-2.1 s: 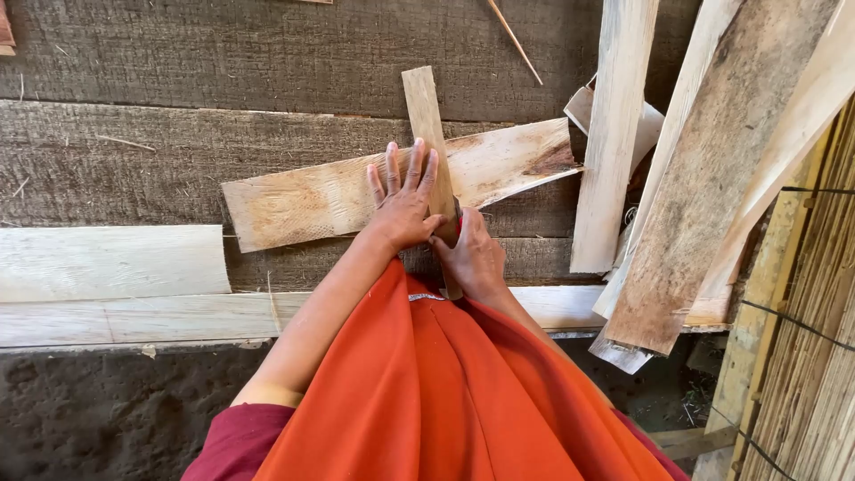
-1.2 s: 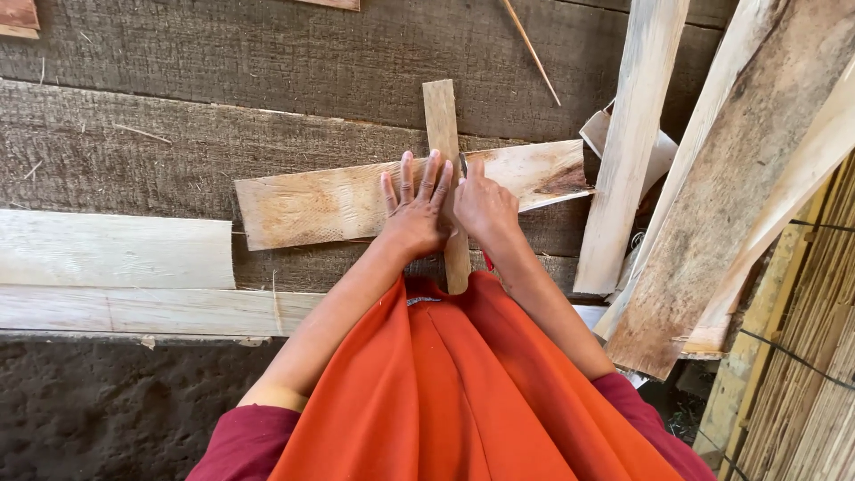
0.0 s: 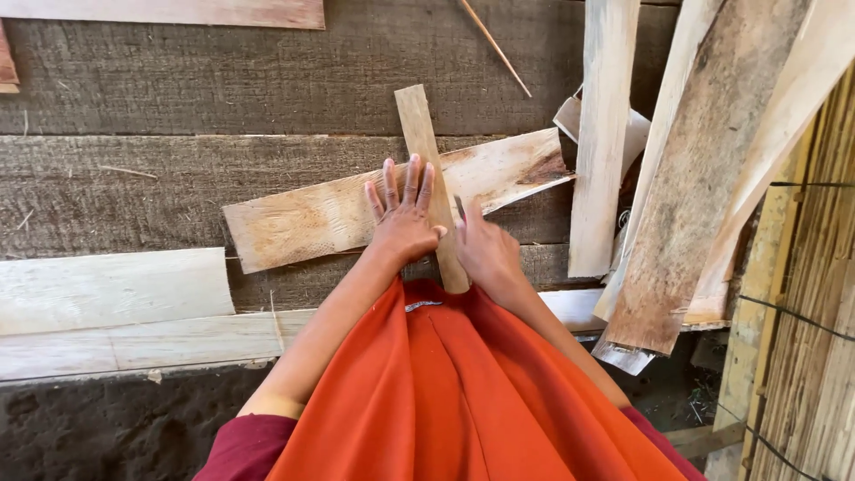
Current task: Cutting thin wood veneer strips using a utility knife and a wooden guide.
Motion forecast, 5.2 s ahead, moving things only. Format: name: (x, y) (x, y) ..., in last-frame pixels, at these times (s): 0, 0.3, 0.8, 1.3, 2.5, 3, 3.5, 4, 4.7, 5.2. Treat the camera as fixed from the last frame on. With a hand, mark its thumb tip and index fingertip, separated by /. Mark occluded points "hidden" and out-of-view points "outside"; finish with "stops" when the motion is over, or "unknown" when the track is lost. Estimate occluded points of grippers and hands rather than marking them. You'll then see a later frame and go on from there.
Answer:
red utility knife: (464, 218) (456, 207) (461, 212) (457, 221) (462, 212) (456, 213) (457, 219) (464, 236) (471, 215) (456, 206)
right hand: (460, 226)/(465, 224) (444, 184)/(453, 185) (438, 186)/(445, 183) (448, 229)/(455, 227) (448, 181)/(454, 182) (436, 188)/(445, 186) (447, 222)/(457, 219) (453, 244)/(459, 240) (469, 222)/(473, 219) (443, 182)/(450, 182)

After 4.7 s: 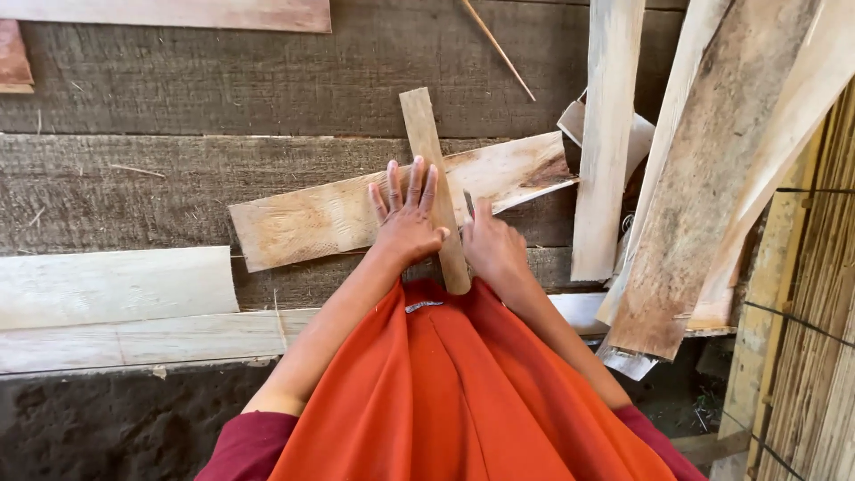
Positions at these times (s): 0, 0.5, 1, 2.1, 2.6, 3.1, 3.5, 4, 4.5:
flat wooden guide slat: (437, 191) (419, 174) (416, 170) (455, 191) (436, 177) (420, 174) (418, 178) (444, 197) (451, 202)
red utility knife: (473, 215) (451, 200) (456, 215) (475, 242) (463, 193) (458, 205) (455, 212) (468, 239) (482, 256)
right hand: (471, 223)/(475, 219) (445, 182)/(453, 182) (451, 195)/(456, 193) (465, 253)/(470, 251) (455, 195)/(463, 197) (448, 185)/(454, 181) (446, 193)/(450, 192) (465, 247)/(469, 242) (482, 266)/(480, 261)

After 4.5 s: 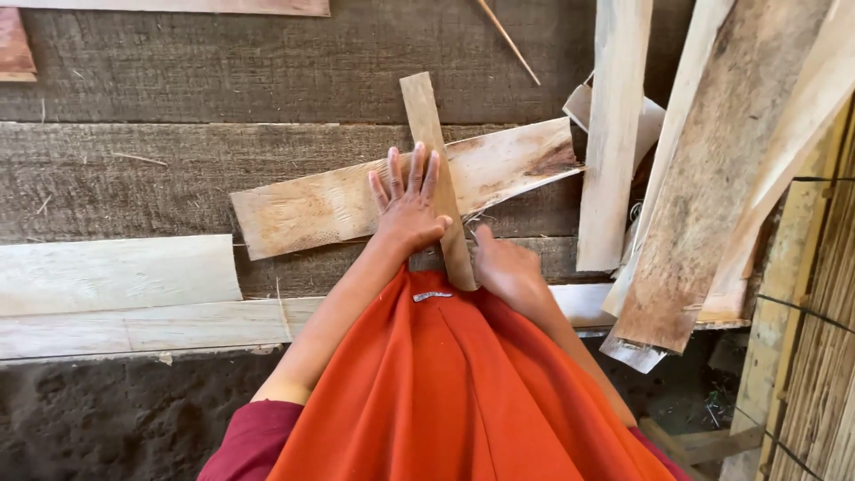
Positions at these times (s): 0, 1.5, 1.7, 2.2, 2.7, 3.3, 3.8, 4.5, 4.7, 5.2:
flat wooden guide slat: (440, 182) (440, 178) (439, 177) (566, 142) (587, 139) stops
red utility knife: (480, 243) (507, 234) (508, 255) stops
tan veneer strip: (401, 188) (402, 189) (401, 189) (396, 189) (401, 190) (417, 171) (424, 159) (395, 170) (391, 167) (408, 173)
left hand: (449, 222)/(435, 155) (450, 233)/(437, 156) (425, 230)/(431, 150) (416, 221)/(432, 148) (434, 220)/(434, 147) (493, 202)/(470, 107) (463, 156)/(492, 117) (489, 179)/(474, 184) (480, 186)/(461, 193) (496, 189)/(481, 189)
right hand: (483, 255)/(481, 251) (515, 188)/(530, 189) (452, 220)/(464, 210) (546, 183)/(571, 172) (491, 170)/(482, 144) (525, 131)/(519, 122) (543, 148)/(544, 136) (506, 193)/(530, 176) (495, 200)/(518, 187) (509, 198)/(529, 181)

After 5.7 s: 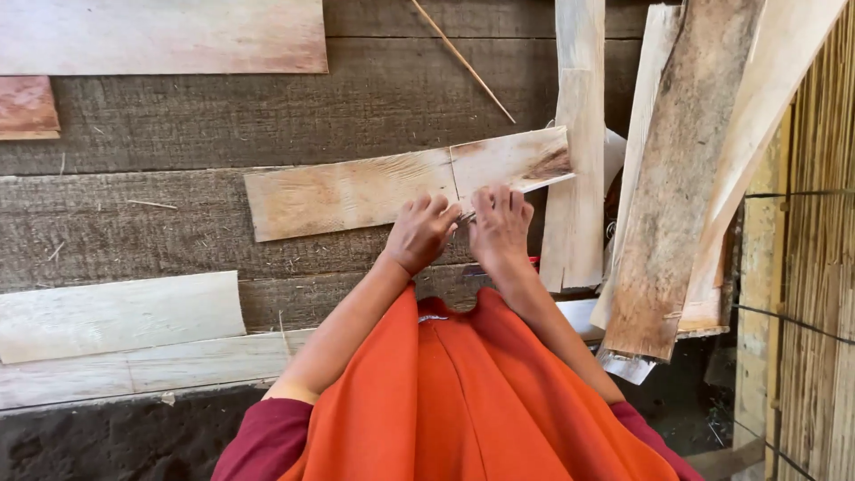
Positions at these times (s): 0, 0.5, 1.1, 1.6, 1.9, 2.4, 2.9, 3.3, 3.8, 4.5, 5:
red utility knife: (530, 263) (492, 257) (503, 214) (450, 183) (445, 180) (455, 203) (470, 220) (459, 199) (445, 172) stops
tan veneer strip: (407, 187) (412, 189) (413, 202) (409, 205) (408, 204) (407, 204) (356, 223) stops
left hand: (450, 227)/(456, 209) (444, 222)/(435, 161) (448, 227)/(431, 169) (443, 227)/(430, 169) (440, 227)/(431, 169) (444, 220)/(431, 167) (447, 220)/(432, 165) (446, 228)/(428, 168) (440, 234)/(431, 176) stops
right hand: (474, 228)/(479, 207) (498, 269)/(495, 251) (501, 186)/(503, 188) (454, 194)/(456, 194) (450, 186)/(449, 187) (466, 218)/(461, 217) (479, 231)/(474, 238) (469, 207)/(475, 207) (441, 179)/(448, 180) stops

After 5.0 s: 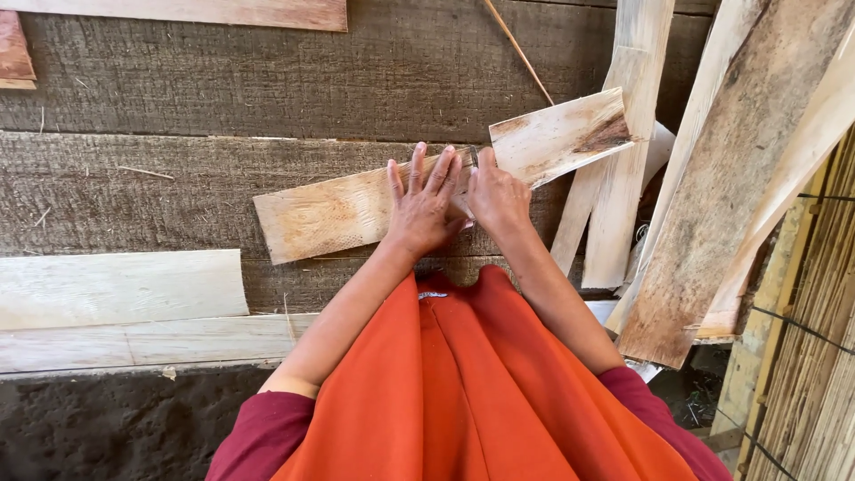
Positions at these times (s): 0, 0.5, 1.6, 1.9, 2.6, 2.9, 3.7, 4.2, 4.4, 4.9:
flat wooden guide slat: (592, 168) (592, 168) (592, 168) (592, 168) (592, 168) (592, 168) (592, 168) (596, 170) (625, 170) (652, 104)
red utility knife: (477, 167) (496, 228) (492, 239) (489, 235) (478, 210) (465, 154) (518, 188) (584, 236) (627, 232) (625, 190)
tan veneer strip: (365, 207) (367, 207) (371, 210) (391, 174) (423, 174) (425, 171) stops
left hand: (465, 226)/(458, 161) (464, 222)/(459, 161) (422, 191)/(417, 163) (403, 137)/(395, 122) (436, 154)/(423, 105) (442, 136)/(422, 86) (489, 194)/(506, 184) (565, 223)/(571, 205) (582, 228)/(596, 207) (526, 186)/(533, 148)
right hand: (472, 173)/(478, 172) (480, 198)/(482, 194) (476, 227)/(486, 220) (466, 213)/(483, 201) (466, 182)/(466, 178) (448, 126)/(455, 122) (508, 195)/(521, 187) (564, 233)/(594, 232) (606, 228)/(642, 223) (598, 184)/(640, 177)

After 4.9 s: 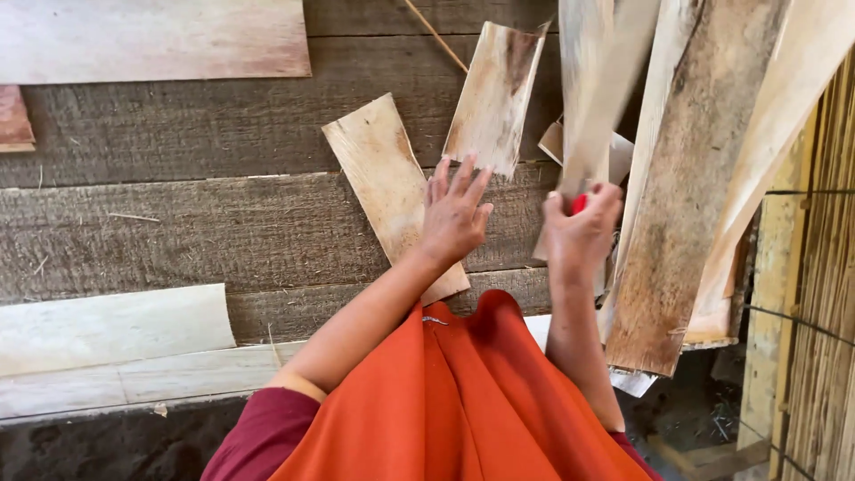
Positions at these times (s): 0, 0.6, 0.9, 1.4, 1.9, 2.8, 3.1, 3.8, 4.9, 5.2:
flat wooden guide slat: (597, 123) (402, 174) (400, 167) (403, 165) stops
red utility knife: (578, 204) (430, 223) (430, 222) (431, 221) (484, 205) (397, 111) (398, 107) (416, 143) stops
left hand: (488, 207)/(491, 172) (396, 159)/(379, 125) (401, 160)/(382, 124) (403, 161)/(384, 122) (409, 168)/(383, 124) (406, 173)/(390, 121) (408, 172)/(389, 120) (406, 169)/(390, 122) (408, 175)/(391, 125) (404, 177)/(390, 125)
right hand: (553, 201)/(591, 192) (418, 235)/(433, 201) (418, 232)/(433, 198) (419, 231)/(433, 196) (466, 187)/(479, 174) (390, 117)/(402, 119) (393, 114)/(405, 115) (392, 114)/(404, 117) (394, 117)/(405, 117) (394, 124)/(408, 123)

